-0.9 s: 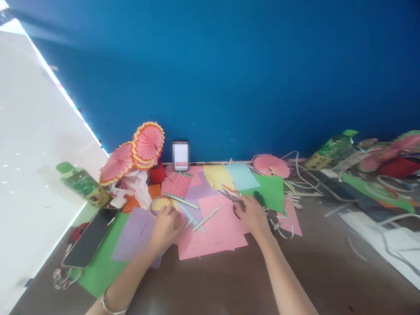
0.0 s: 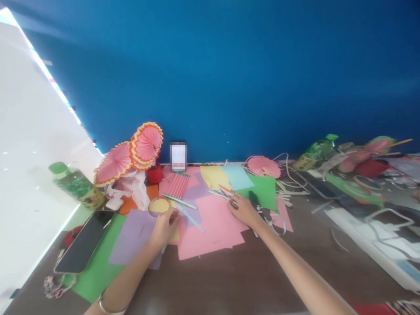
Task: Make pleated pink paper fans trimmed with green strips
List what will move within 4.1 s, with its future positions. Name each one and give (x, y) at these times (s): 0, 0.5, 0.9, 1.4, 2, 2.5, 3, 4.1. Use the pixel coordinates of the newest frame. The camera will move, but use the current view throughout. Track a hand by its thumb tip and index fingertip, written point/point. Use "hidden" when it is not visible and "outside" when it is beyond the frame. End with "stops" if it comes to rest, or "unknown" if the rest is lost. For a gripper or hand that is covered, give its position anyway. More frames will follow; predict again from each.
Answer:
black-handled scissors: (236, 202) (239, 198) (249, 198) (253, 202) stops
green strip with white backing: (180, 201) (180, 201) (180, 201) (180, 201) (180, 201) (180, 201) (180, 201) (190, 205)
green strip with white backing: (220, 195) (235, 190) (241, 188) (245, 197) stops
lilac strip with white backing: (165, 245) (171, 245) (181, 228) (181, 222) (187, 223) (201, 208) (187, 186) (190, 189)
pink paper sheet: (220, 221) (220, 221) (220, 221) (209, 217) stops
left hand: (178, 217)/(179, 214) (179, 219)/(184, 218) (180, 214)/(182, 210) (177, 211)/(177, 204) (183, 217)/(183, 208) (189, 227)/(192, 219) (178, 219)/(182, 217) (184, 219)/(187, 222)
right hand: (230, 202)/(229, 205) (240, 198)/(238, 199) (249, 198)/(246, 199) (216, 226)/(213, 215) (188, 227)/(188, 221) (200, 213)/(203, 212) (198, 191)/(194, 190) (191, 210)/(194, 205)

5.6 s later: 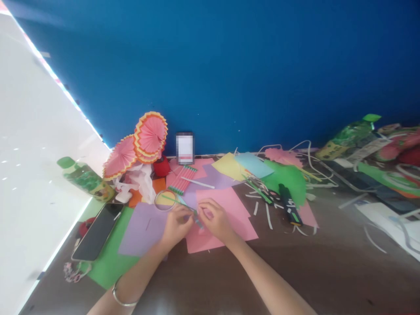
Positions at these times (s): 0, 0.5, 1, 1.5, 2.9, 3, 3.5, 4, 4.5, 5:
green strip with white backing: (180, 203) (197, 212) (188, 219) (203, 238) (304, 252) (310, 251) hidden hidden hidden (208, 215)
light blue paper strip: (196, 219) (196, 219) (196, 219) (196, 219) (187, 188) (185, 189) (192, 186) stops
pink paper sheet: (222, 212) (222, 212) (222, 212) (222, 212) (222, 212) (222, 212) (219, 211) (218, 210) (222, 213) (227, 222)
green paper sheet: (289, 182) (289, 182) (289, 182) (289, 182) (289, 182) (289, 182) (289, 182) (300, 176) (296, 180) (285, 181)
left hand: (193, 215)/(196, 218) (180, 215)/(182, 226) (177, 221)/(177, 228) (182, 221)/(187, 230) (220, 191)/(229, 186) (213, 196)/(219, 189) (206, 228)/(210, 213) (212, 238)/(216, 220) (210, 237)/(214, 222) (215, 243)/(219, 226)
right hand: (201, 209)/(197, 209) (226, 190)/(223, 191) (254, 186)/(258, 178) (212, 216)/(208, 216) (289, 218)/(286, 214) (294, 218)/(289, 210) (247, 217)/(258, 192) (269, 176)/(274, 166) (245, 183)/(247, 185) (211, 213)/(212, 212)

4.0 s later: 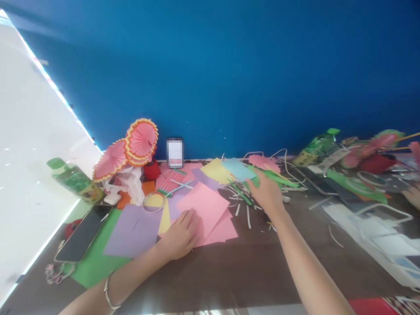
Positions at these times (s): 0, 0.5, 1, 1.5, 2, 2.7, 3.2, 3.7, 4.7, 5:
green strip with white backing: hidden hidden (193, 214) (184, 210) (185, 207) (185, 209) (184, 208) (185, 207) stops
pink paper sheet: (202, 210) (206, 213) (211, 222) stops
green paper sheet: (276, 179) (271, 183) (263, 184) stops
left hand: (196, 236)/(200, 220) (193, 236)/(198, 222) (197, 240)/(203, 225) stops
right hand: (247, 179)/(252, 170) (224, 184)/(226, 186) (195, 212)/(196, 211) (188, 206)/(189, 206) (188, 205)/(190, 205) (190, 204)/(190, 206) (189, 205)/(190, 206) (189, 204)/(191, 205) (195, 199)/(195, 198) (192, 200)/(194, 196)

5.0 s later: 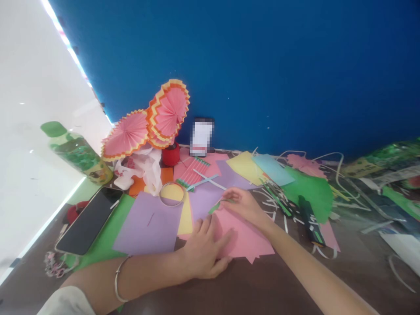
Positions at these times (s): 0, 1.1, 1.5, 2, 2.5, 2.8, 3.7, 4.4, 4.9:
pink paper sheet: (240, 229) (235, 219) stops
left hand: (230, 260)/(231, 228) (231, 260)/(225, 226) (231, 261)/(225, 226) (230, 260)/(225, 226) (229, 261)/(226, 228) (228, 258)/(220, 220) stops
right hand: (222, 202)/(224, 197) (213, 198)/(214, 198) (213, 198)/(213, 199) (214, 199)/(211, 199) (213, 199)/(215, 196) (213, 197)/(213, 198) (212, 196)/(211, 196) (208, 190)/(208, 191) (208, 188)/(208, 190)

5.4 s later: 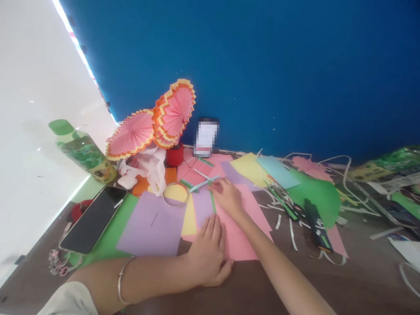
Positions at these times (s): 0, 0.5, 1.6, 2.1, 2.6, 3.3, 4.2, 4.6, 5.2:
green strip with white backing: (213, 204) (215, 206) (241, 206) (247, 210) hidden hidden hidden hidden hidden
pink paper sheet: (240, 222) (239, 225) (226, 249) (231, 253) (228, 257) (243, 256) (226, 258) stops
left hand: (233, 261)/(226, 225) (232, 264)/(225, 234) (234, 206)/(238, 207) (242, 209)/(245, 213) (242, 214)/(246, 216) (242, 204)/(239, 210) (235, 212)/(231, 214) (233, 212)/(231, 214) (231, 215)/(232, 217)
right hand: (211, 186)/(213, 185) (211, 186)/(212, 186) (250, 208)/(247, 202) (252, 211)/(247, 209) (258, 215)/(251, 218) (280, 214)/(275, 214) (322, 220)/(321, 221) (325, 217)/(320, 213) (242, 215)/(238, 221)

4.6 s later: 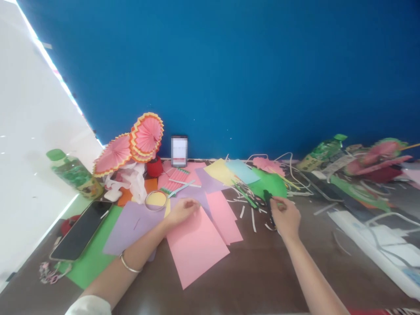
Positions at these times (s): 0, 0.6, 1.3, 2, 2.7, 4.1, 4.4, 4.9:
green strip with white backing: (245, 195) (245, 195) (245, 195) (245, 195) (245, 185) (193, 196) (193, 196) (196, 199)
pink paper sheet: (196, 244) (195, 245) (195, 246) (194, 242) (196, 230) stops
left hand: (199, 205)/(199, 208) (199, 208)/(201, 210) (198, 207)/(200, 209) (196, 202)/(196, 201) (188, 198)/(192, 193) (200, 209)/(205, 211) (200, 209)/(205, 211) (200, 211)/(201, 215)
right hand: (269, 200)/(268, 198) (206, 207)/(205, 212) (204, 209)/(203, 212) (217, 200)/(213, 204) (250, 198)/(248, 194) (206, 210)/(199, 207) (206, 209)/(200, 208) (211, 205)/(207, 205)

